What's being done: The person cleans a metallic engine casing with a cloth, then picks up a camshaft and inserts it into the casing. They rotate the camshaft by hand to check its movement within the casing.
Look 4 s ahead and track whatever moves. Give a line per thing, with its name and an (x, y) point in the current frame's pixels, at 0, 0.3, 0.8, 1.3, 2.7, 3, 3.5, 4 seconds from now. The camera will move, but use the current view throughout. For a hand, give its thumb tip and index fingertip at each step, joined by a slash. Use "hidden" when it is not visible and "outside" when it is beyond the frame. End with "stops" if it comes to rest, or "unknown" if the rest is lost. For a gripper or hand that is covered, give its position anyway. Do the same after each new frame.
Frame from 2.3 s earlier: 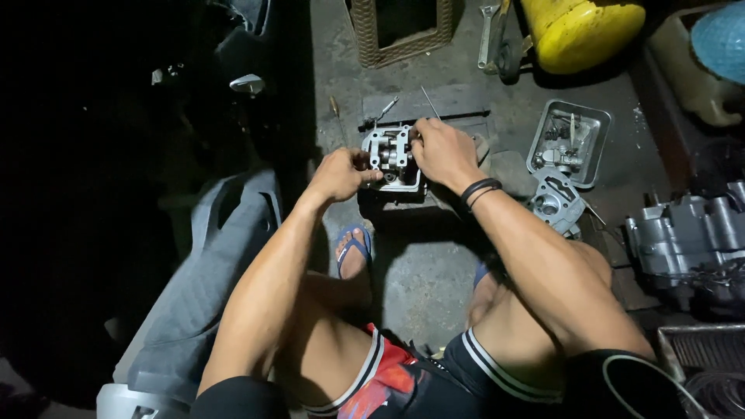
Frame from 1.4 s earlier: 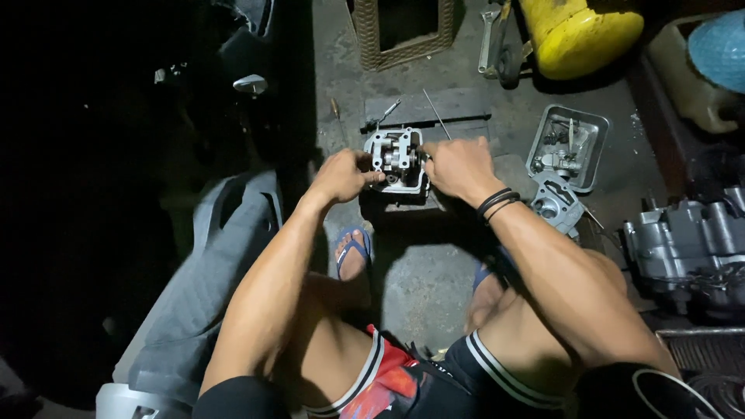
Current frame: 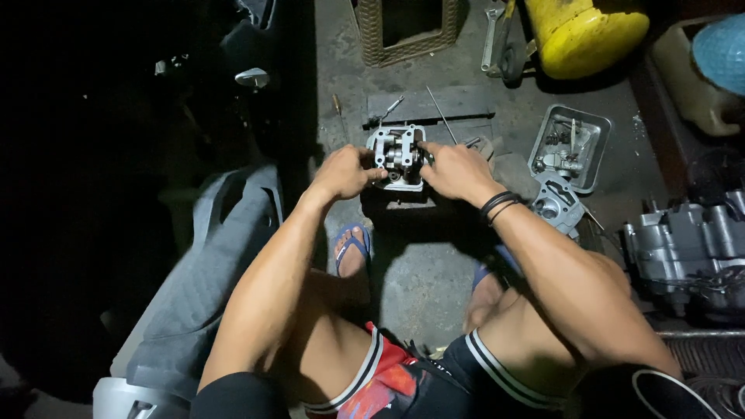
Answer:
right hand: (431, 170)/(427, 149) (435, 148)/(426, 153) (433, 171)/(426, 156) (435, 168)/(429, 150) (441, 160)/(435, 152) (439, 156)/(425, 164) (428, 177)/(422, 162) (441, 171)/(432, 155)

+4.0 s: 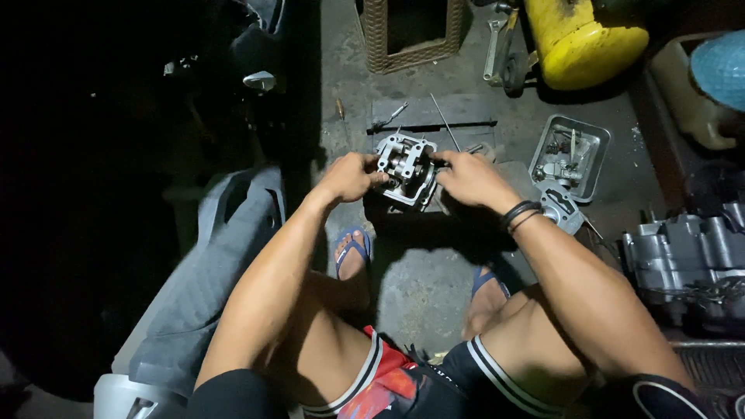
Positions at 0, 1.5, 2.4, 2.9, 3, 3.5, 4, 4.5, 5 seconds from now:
left hand: (386, 179)/(379, 163) (386, 178)/(379, 162) (402, 181)/(385, 166) (404, 182)/(385, 168) (405, 183)/(386, 168) (405, 183)/(385, 168) (405, 188)/(379, 156) (393, 195)/(379, 171) (394, 187)/(381, 181)
right hand: (444, 179)/(434, 163) (449, 169)/(433, 176) (429, 204)/(433, 156) (434, 193)/(453, 171) (430, 197)/(439, 152) (427, 196)/(439, 153) (438, 182)/(439, 157) (442, 167)/(449, 158) (438, 165)/(451, 157)

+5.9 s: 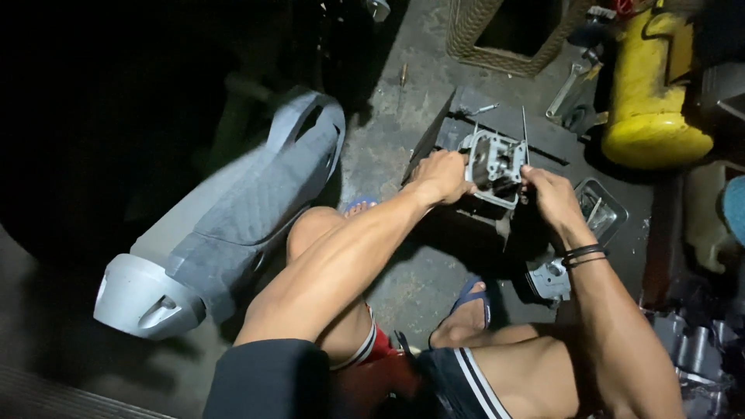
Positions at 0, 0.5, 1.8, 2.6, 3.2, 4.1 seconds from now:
silver metal engine casing: (495, 168) (502, 168) (489, 176) (483, 179) stops
steel camshaft: (504, 164) (514, 164) (498, 168) (487, 173) stops
left hand: (473, 191)/(464, 169) (489, 189)/(480, 157) (466, 195)/(457, 170) (477, 194)/(465, 142) (475, 192)/(472, 147) (471, 192)/(469, 149)
right hand: (524, 168)/(520, 178) (528, 170)/(524, 176) (526, 189)/(522, 173) (512, 205)/(508, 181) (511, 204)/(509, 180) (526, 192)/(513, 194)

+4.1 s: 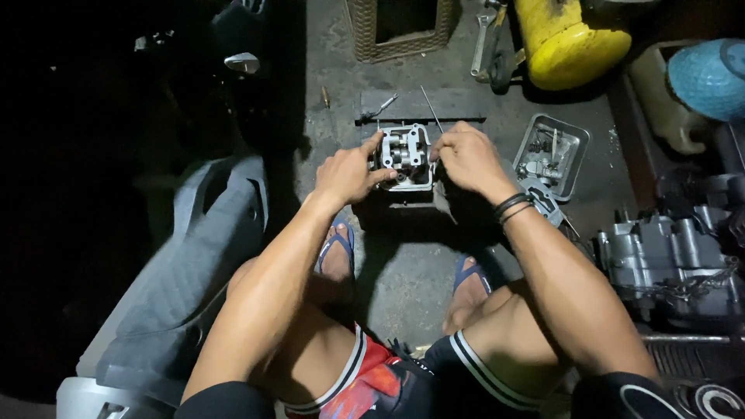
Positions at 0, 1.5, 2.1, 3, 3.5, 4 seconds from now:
silver metal engine casing: (403, 158) (404, 158) (401, 158) (432, 169) (432, 189) (432, 193)
steel camshaft: (405, 154) (405, 152) (402, 151) (420, 156) (425, 179) (421, 186)
left hand: (392, 175)/(377, 136) (393, 176)/(377, 135) (398, 165)/(368, 130) (391, 170)/(387, 150) (383, 185)/(403, 161) (386, 185)/(417, 162)
right hand: (446, 151)/(437, 157) (443, 161)/(437, 147) (436, 165)/(441, 158) (484, 115)/(469, 99) (448, 179)/(461, 131) (442, 184)/(464, 137)

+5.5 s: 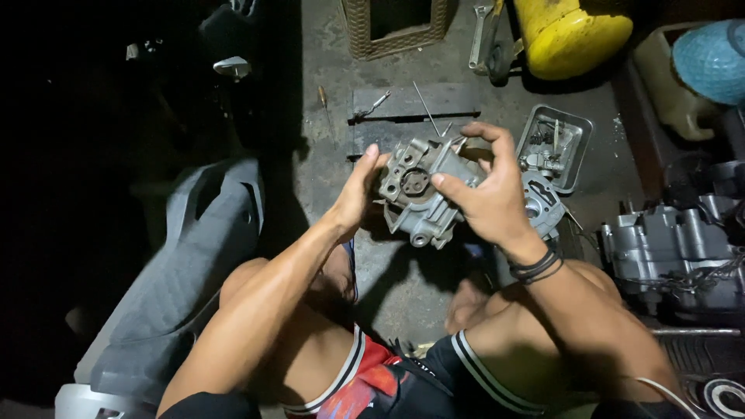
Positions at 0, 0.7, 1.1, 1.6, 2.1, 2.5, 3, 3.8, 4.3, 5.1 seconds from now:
steel camshaft: (414, 182) (415, 189) (418, 190) (418, 193) stops
left hand: (375, 143)/(405, 149) (402, 170)/(407, 149) (417, 208)/(405, 151) (419, 213)/(408, 152) (423, 210)/(407, 153) (420, 204)/(406, 155) (423, 214)/(407, 154) (417, 199)/(411, 154) (423, 214)/(408, 151) (421, 216)/(407, 149)

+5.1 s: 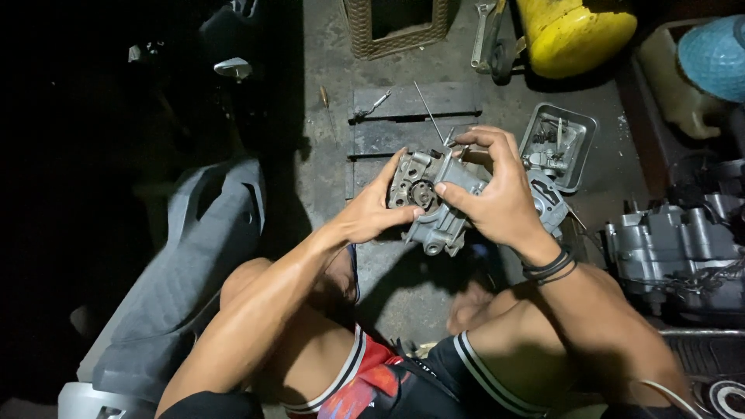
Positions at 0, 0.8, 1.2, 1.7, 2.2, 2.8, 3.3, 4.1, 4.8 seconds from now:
left hand: (422, 216)/(408, 148) (423, 198)/(406, 149) (416, 212)/(409, 148) (418, 215)/(408, 147) (421, 195)/(409, 150) (422, 193)/(412, 151) (416, 208)/(408, 150) (404, 223)/(405, 148) (419, 197)/(409, 151)

